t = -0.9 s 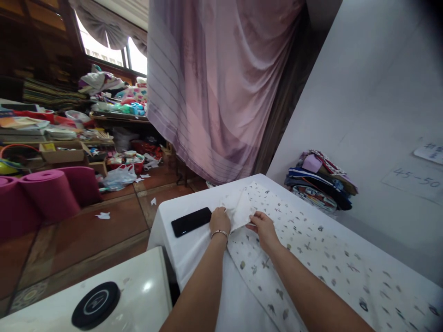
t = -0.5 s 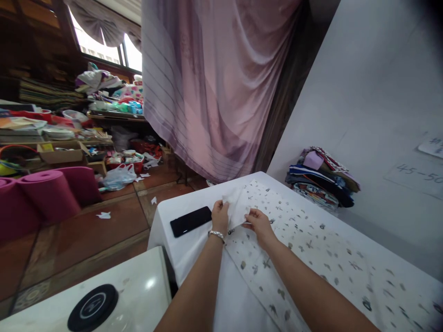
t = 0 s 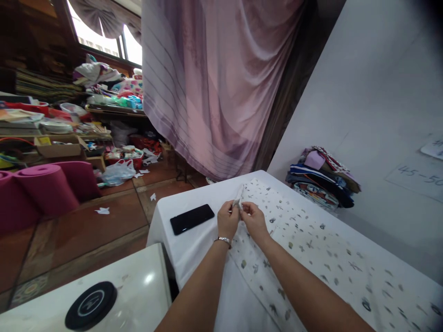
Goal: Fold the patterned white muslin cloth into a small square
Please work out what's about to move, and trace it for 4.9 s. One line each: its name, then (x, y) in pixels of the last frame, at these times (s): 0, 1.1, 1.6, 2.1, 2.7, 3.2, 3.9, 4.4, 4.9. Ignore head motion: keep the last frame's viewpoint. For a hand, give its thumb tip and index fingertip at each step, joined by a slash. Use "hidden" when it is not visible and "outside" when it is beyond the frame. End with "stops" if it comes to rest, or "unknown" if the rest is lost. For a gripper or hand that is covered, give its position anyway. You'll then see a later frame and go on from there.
patterned white muslin cloth: (325, 266) (334, 272) (348, 287) (331, 271) (317, 258) (316, 244) (298, 224) (292, 220) (297, 223)
left hand: (236, 206)/(239, 204) (227, 203)/(229, 203) (202, 200)/(204, 204) (203, 199)/(201, 195) (201, 198)/(201, 195) (216, 202)/(216, 197) (206, 202)/(208, 198) (207, 204)/(211, 201) (205, 204)/(207, 202)
right hand: (241, 211)/(241, 205) (240, 225)/(233, 206) (292, 311)/(284, 281) (277, 317)/(269, 282) (261, 311)/(254, 272) (262, 213)/(256, 211) (238, 193)/(234, 191) (237, 189)/(235, 190) (234, 192)/(230, 192)

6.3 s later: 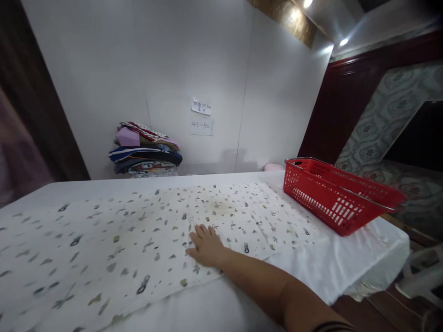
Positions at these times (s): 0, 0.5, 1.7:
patterned white muslin cloth: hidden (212, 223) (236, 217)
right hand: (185, 250)/(189, 232) (251, 203)/(242, 205) (282, 203)/(284, 201)

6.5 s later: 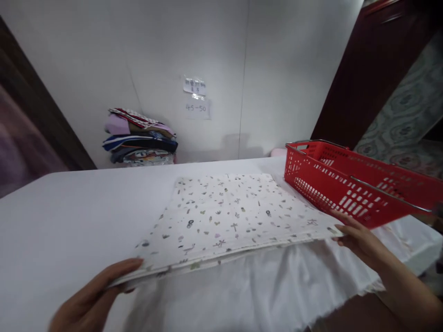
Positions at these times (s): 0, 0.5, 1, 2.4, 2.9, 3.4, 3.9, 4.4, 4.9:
patterned white muslin cloth: (228, 217) (227, 212) (188, 107) (186, 233) (192, 225) (194, 214) stops
right hand: (337, 229)/(334, 216) (300, 167)/(297, 166) (291, 102)/(287, 98) (281, 254)/(279, 256) (273, 226)/(268, 224) (246, 178)/(243, 174) (239, 177)/(240, 176) (238, 172)/(238, 174) (239, 171)/(239, 173)

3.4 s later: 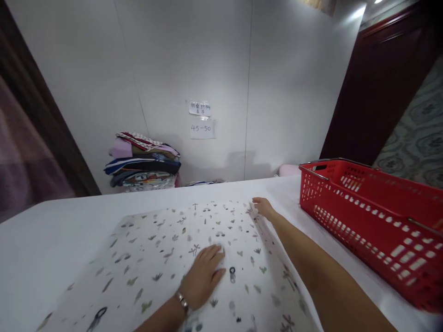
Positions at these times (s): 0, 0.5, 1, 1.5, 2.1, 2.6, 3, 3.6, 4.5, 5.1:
patterned white muslin cloth: (190, 256) (194, 258) (195, 253) (193, 253) (192, 249) (193, 248) (192, 245) stops
left hand: (222, 269)/(226, 255) (222, 268)/(227, 255) (223, 268)/(227, 255) (223, 268)/(227, 254) (237, 227)/(237, 218) (250, 214)/(248, 206) (251, 211)/(249, 202) (247, 206)/(247, 203) (248, 202)/(249, 205) (254, 202)/(250, 200)
right hand: (255, 206)/(251, 200) (246, 204)/(247, 203) (244, 198)/(245, 202) (246, 197)/(246, 199) (246, 202)/(245, 200) (249, 200)/(248, 197) (249, 200)/(249, 195) (253, 201)/(254, 194) (254, 208)/(252, 202) (258, 211)/(254, 204)

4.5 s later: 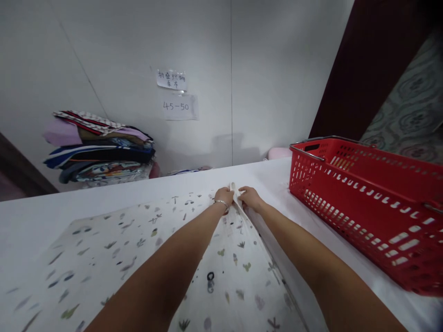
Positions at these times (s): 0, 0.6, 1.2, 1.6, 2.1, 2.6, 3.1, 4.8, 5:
patterned white muslin cloth: (166, 247) (167, 248) (166, 249) (164, 251) (160, 268) (160, 269) (161, 274) (163, 276) (162, 269)
left hand: (232, 193)/(233, 195) (239, 191)/(235, 189) (236, 198)/(237, 191) (233, 224)/(233, 212) (241, 242)/(241, 227) (248, 241)/(245, 225) (231, 255)/(226, 233) unknown
right hand: (238, 199)/(237, 191) (244, 201)/(240, 193) (243, 200)/(240, 193) (240, 208)/(239, 196) (248, 224)/(244, 211) (251, 228)/(246, 213) (255, 232)/(250, 219) (255, 233)/(255, 225) (255, 234)/(254, 226)

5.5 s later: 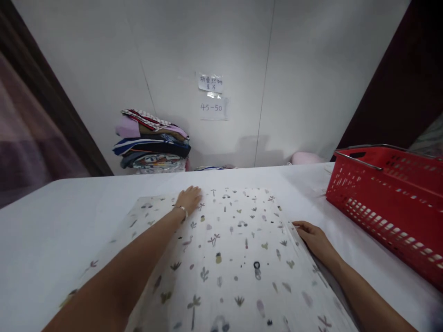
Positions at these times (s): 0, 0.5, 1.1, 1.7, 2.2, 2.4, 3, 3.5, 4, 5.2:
patterned white muslin cloth: (211, 251) (212, 246) (210, 243) (211, 240) (212, 243) (207, 244) (197, 274) (195, 271) (195, 266) (195, 265)
left hand: (199, 196)/(200, 190) (218, 186)/(217, 187) (243, 193)/(243, 188) (269, 203)/(265, 193) (267, 228)/(263, 213) (243, 295)/(247, 259) outside outside outside outside
right hand: (294, 230)/(289, 226) (292, 226)/(289, 225) (291, 229)/(289, 225) (289, 228)/(287, 224) (291, 229)/(288, 223) (294, 235)/(291, 224) outside outside outside outside

